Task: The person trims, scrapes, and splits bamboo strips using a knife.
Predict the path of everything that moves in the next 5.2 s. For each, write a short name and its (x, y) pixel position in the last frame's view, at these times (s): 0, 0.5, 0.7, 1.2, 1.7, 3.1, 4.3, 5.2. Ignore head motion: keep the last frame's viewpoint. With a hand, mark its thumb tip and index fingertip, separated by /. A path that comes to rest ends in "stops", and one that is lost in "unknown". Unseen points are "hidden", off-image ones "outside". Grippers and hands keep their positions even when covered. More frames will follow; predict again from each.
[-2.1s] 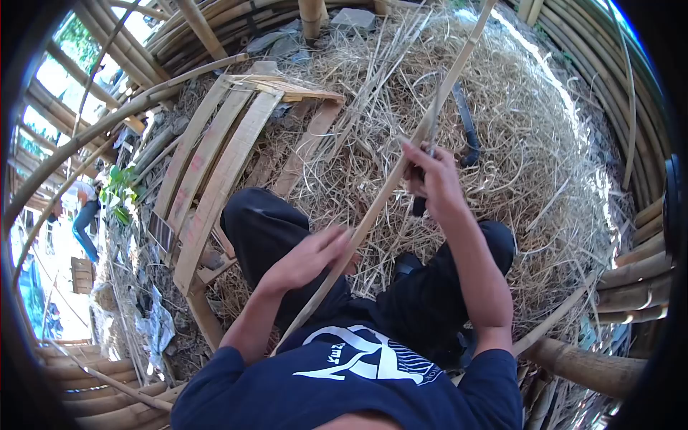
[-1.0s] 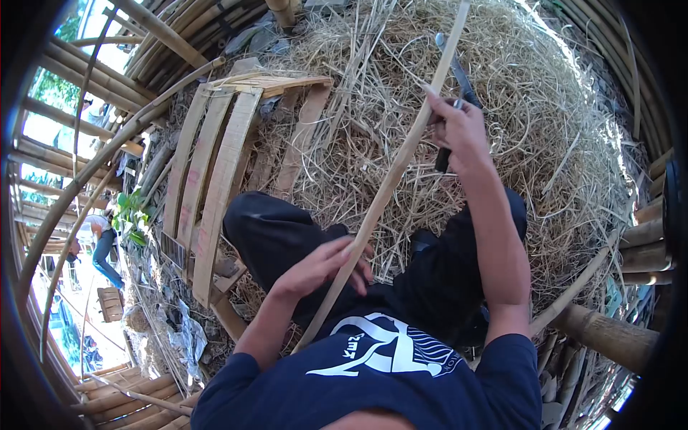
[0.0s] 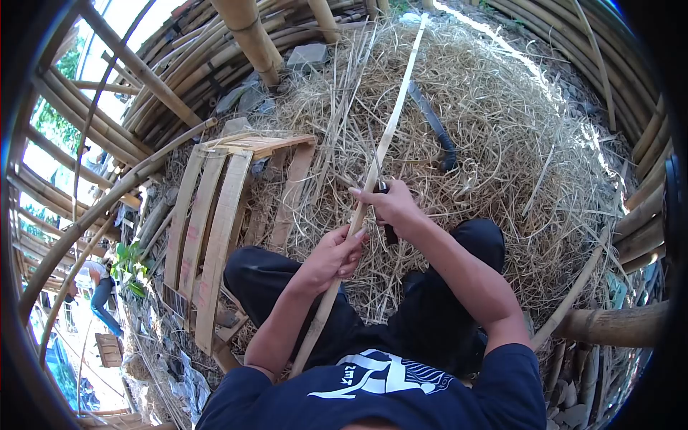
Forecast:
long thin bamboo strip: (370, 185) (362, 196) (368, 193) (371, 197) (360, 218) (361, 221) stops
knife with black handle: (382, 185) (385, 158) (399, 131) (393, 153) (399, 195) (380, 234) (381, 233) (380, 224)
left hand: (360, 231)/(366, 239) (326, 304)/(345, 314) (329, 292)/(343, 298) (345, 257)/(353, 263) (351, 247)/(356, 258) (368, 241)/(370, 243) (363, 242)/(367, 244) (356, 248)/(352, 246)
right hand: (353, 188)/(361, 199) (361, 159)/(363, 172) (375, 130)/(377, 143) (389, 164)/(401, 167) (399, 204)/(409, 206) (388, 239)/(398, 237) (390, 231)/(395, 231) (391, 230)/(399, 228)

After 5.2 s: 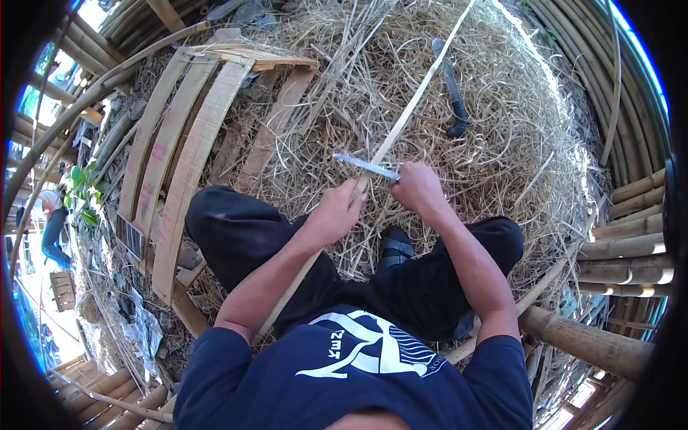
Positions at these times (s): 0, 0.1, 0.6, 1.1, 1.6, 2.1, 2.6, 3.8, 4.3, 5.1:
long thin bamboo strip: (371, 170) (370, 170) (364, 163) (363, 165) (370, 172) (366, 178) (366, 180) (357, 181) (352, 187) (373, 200)
knife with black handle: (387, 174) (381, 179) (381, 166) (380, 152) (376, 166) (374, 177) (369, 193) (357, 195) (386, 149) (431, 137)
left hand: (364, 196)/(357, 193) (362, 197)/(357, 193) (352, 194)/(346, 194) (350, 203)/(344, 198) (355, 221)/(356, 186) (353, 211)/(349, 198) (359, 206)/(351, 209) (336, 229)/(324, 235) (330, 250)/(318, 250) (334, 276)/(323, 269)
right hand: (399, 184)/(406, 184) (392, 189)/(398, 188) (394, 163)/(397, 166) (390, 166)/(394, 165) (383, 179)/(391, 184) (376, 188)/(385, 190) (377, 200)/(388, 200) (370, 207)/(378, 208) (397, 166)/(403, 163) (409, 130)/(410, 153)

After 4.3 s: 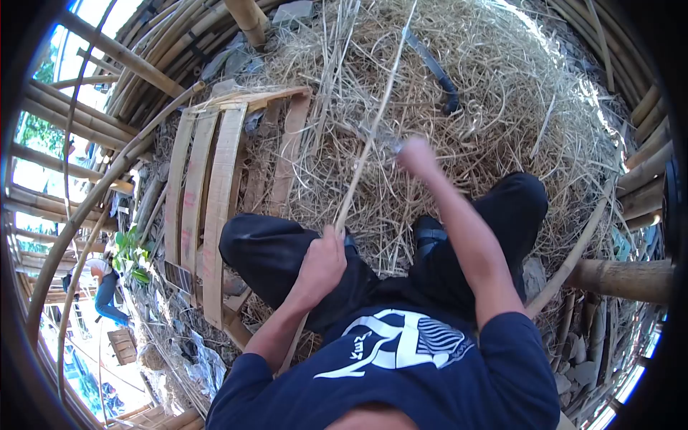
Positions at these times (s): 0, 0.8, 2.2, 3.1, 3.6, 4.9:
long thin bamboo strip: (354, 184) (371, 188) (357, 178) (349, 171) (336, 192) (339, 184)
knife with black handle: (387, 144) (407, 115) (374, 168) (355, 187) (407, 129) (407, 117)
left hand: (348, 244)/(339, 248) (355, 267)/(346, 264) (352, 208)/(344, 217) (345, 199)/(340, 206) (335, 232)/(334, 249) (338, 236)/(333, 255)
right hand: (402, 156)/(408, 152) (385, 116)/(393, 137) (384, 172)/(393, 171) (368, 189)/(375, 189) (397, 137)/(400, 148) (398, 124)/(404, 134)

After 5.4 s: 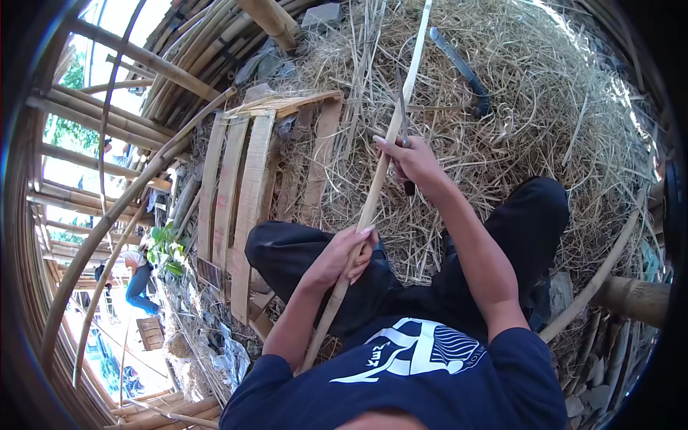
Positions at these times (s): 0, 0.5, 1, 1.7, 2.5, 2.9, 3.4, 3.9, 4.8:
long thin bamboo strip: (377, 183) (351, 169) (367, 167) (359, 185) (354, 191) (369, 192) (365, 193) stops
knife with black handle: (404, 133) (386, 147) (369, 181) (395, 152) (385, 149) (438, 122) (388, 160) (389, 143) (389, 168)
left hand: (367, 228)/(372, 247) (355, 191)/(359, 200) (363, 199)/(359, 185) (350, 235)/(343, 215) (348, 245)/(341, 226) (350, 262)/(343, 241) (357, 238)/(349, 213) (359, 229)/(354, 233) (358, 223)/(355, 230)
right hand: (380, 140)/(382, 157) (382, 155)/(399, 167) (387, 186)/(391, 186) (409, 161)/(415, 159) (391, 163)/(396, 166) (437, 137)/(442, 144) (364, 160)/(376, 178) (386, 156)/(397, 166) (402, 183)/(415, 184)

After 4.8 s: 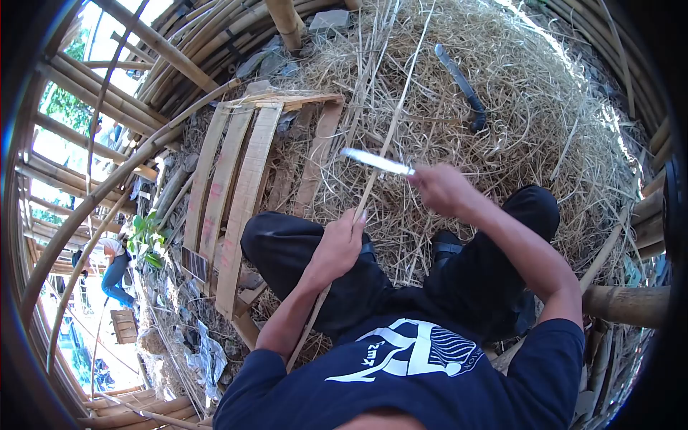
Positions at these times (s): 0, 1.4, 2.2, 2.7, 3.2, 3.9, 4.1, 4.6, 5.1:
long thin bamboo strip: (370, 185) (376, 188) (352, 190) (381, 179) (353, 192) (376, 179) (364, 182) (355, 182) (381, 169)
knife with black handle: (396, 168) (398, 179) (421, 119) (391, 190) (478, 84) (386, 191) (386, 173) (410, 132) (400, 179)
left hand: (363, 218)/(358, 225) (368, 219)/(364, 225) (354, 211)/(353, 219) (372, 208)/(369, 211) (341, 247)/(342, 259) (367, 211)/(367, 222) (362, 210)/(359, 223) (350, 218)/(353, 231) (363, 228)/(362, 238)
right hand: (408, 182)/(419, 185) (411, 188)/(422, 194) (429, 133)/(435, 151) (404, 191)/(421, 192) (485, 94)/(487, 102) (399, 195)/(412, 193) (399, 177)/(415, 173) (416, 141)/(426, 164) (424, 178)/(429, 174)

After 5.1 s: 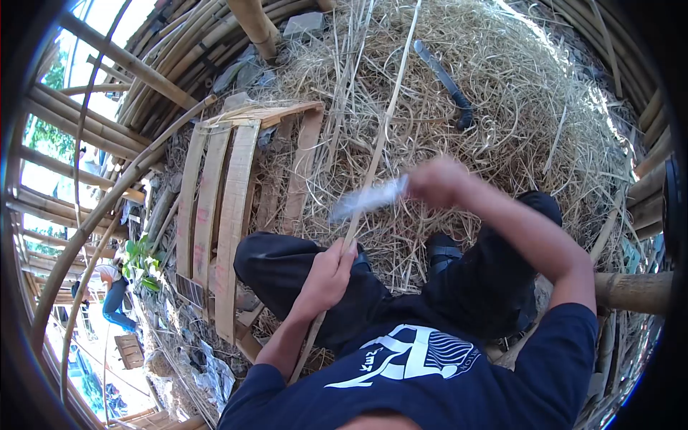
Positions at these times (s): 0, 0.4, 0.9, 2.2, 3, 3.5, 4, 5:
long thin bamboo strip: (367, 185) (356, 202) (362, 198) (357, 199) (360, 201) (366, 199) (359, 203) (347, 213)
knife with black handle: (387, 191) (418, 120) (376, 221) (365, 214) (406, 152) (380, 220) (380, 219) (381, 191)
left hand: (352, 248)/(353, 257) (349, 247)/(347, 255) (357, 235)/(353, 242) (350, 238)/(346, 242) (349, 251)/(345, 257) (354, 253)/(354, 259) (353, 244)/(353, 245) (349, 245)/(351, 258)
right hand: (412, 189)/(417, 183) (433, 134)/(439, 147) (391, 226)/(407, 221) (381, 222)/(398, 214) (424, 161)/(432, 163) (394, 227)/(410, 222) (394, 221)/(405, 208) (393, 193)/(413, 190)

